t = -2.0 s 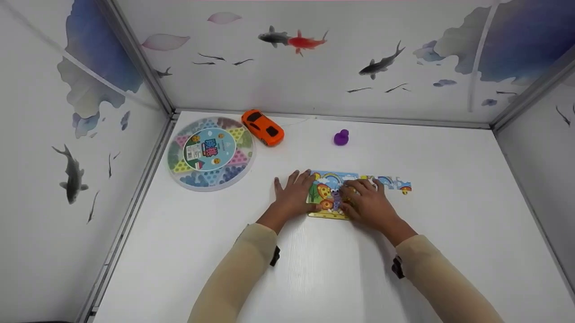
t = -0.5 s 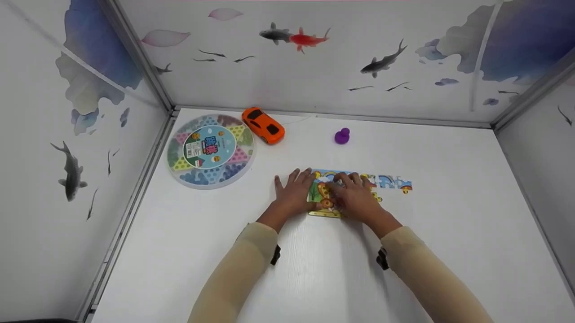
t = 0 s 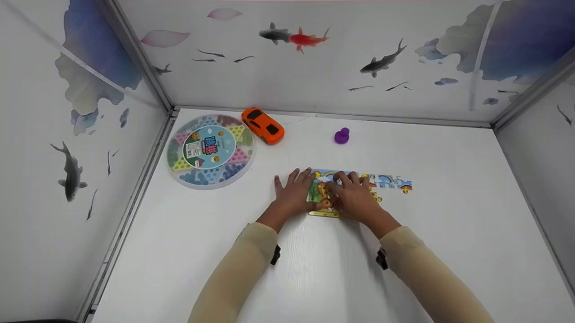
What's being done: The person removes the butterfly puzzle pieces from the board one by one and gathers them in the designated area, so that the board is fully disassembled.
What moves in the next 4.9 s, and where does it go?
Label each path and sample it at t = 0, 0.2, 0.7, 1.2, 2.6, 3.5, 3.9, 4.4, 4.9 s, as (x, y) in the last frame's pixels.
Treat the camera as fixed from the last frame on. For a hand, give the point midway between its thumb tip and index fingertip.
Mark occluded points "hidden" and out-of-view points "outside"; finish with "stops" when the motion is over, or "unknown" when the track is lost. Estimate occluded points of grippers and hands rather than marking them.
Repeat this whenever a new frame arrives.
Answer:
purple butterfly face puzzle piece: (335, 192) (335, 192) (335, 192) (335, 192) (340, 193) (370, 192) (385, 194) stops
right hand: (333, 194) (333, 194) (333, 195) (333, 194) (340, 199) (370, 200) (384, 201) (390, 202) (388, 203)

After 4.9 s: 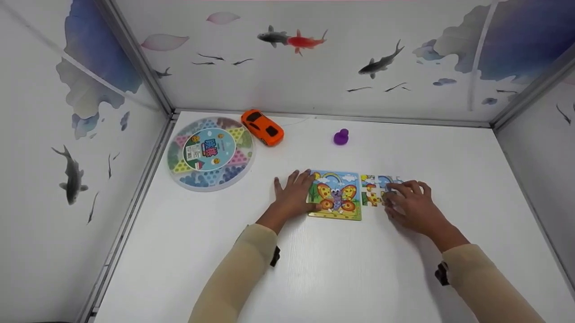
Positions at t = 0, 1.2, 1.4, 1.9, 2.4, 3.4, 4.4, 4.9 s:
right hand: (388, 204) (369, 201) (357, 200) (346, 195) (346, 195) (347, 195) (348, 199) (346, 201)

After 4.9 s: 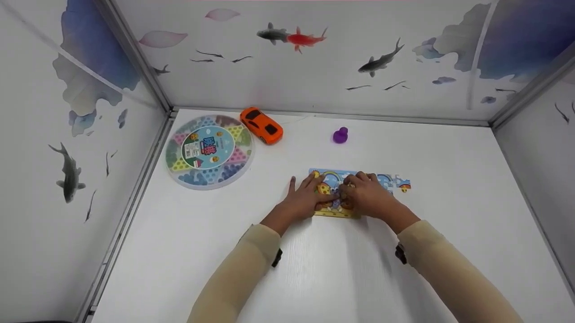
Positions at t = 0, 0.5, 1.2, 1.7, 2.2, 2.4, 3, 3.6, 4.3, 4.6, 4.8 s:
yellow butterfly wing puzzle piece: (346, 192) (348, 193) (375, 191) (398, 195) (404, 197) stops
right hand: (345, 200) (354, 195) (379, 194) (399, 200) (407, 206) (408, 205) (408, 204) (391, 202) (334, 205) (322, 205) (318, 202)

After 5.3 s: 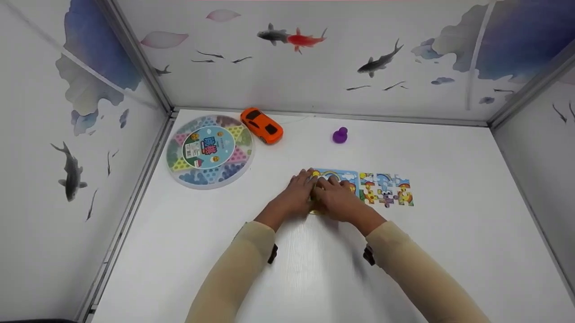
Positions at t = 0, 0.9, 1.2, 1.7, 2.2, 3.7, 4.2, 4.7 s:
green corner puzzle piece: (315, 207) (312, 205) (313, 204) (313, 204) (313, 203) (352, 206) (366, 211) (369, 215)
right hand: (315, 201) (317, 200) (317, 199) (316, 198) (316, 200) (349, 208) (364, 214) (371, 221)

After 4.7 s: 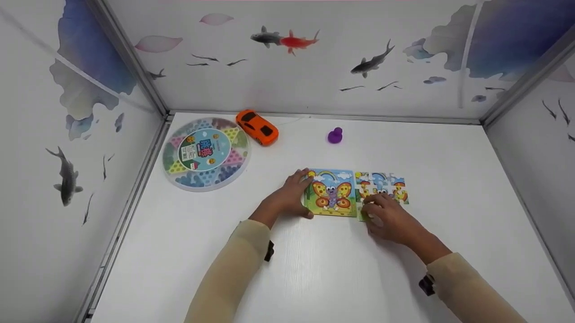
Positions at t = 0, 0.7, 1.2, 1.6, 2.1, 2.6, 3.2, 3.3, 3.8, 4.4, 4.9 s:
right hand: (367, 220) (367, 223) (368, 223) (359, 215) (334, 204) (328, 206) stops

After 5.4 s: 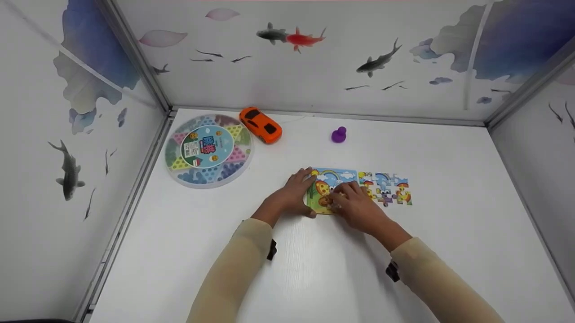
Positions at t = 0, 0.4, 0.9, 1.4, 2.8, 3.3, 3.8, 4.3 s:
orange and green butterfly tail puzzle piece: (333, 204) (340, 203) (365, 206) (385, 214) (384, 216) (384, 216) hidden hidden
right hand: (334, 205) (342, 204) (367, 210) (389, 216) (390, 223) (383, 218) (358, 206) (345, 205)

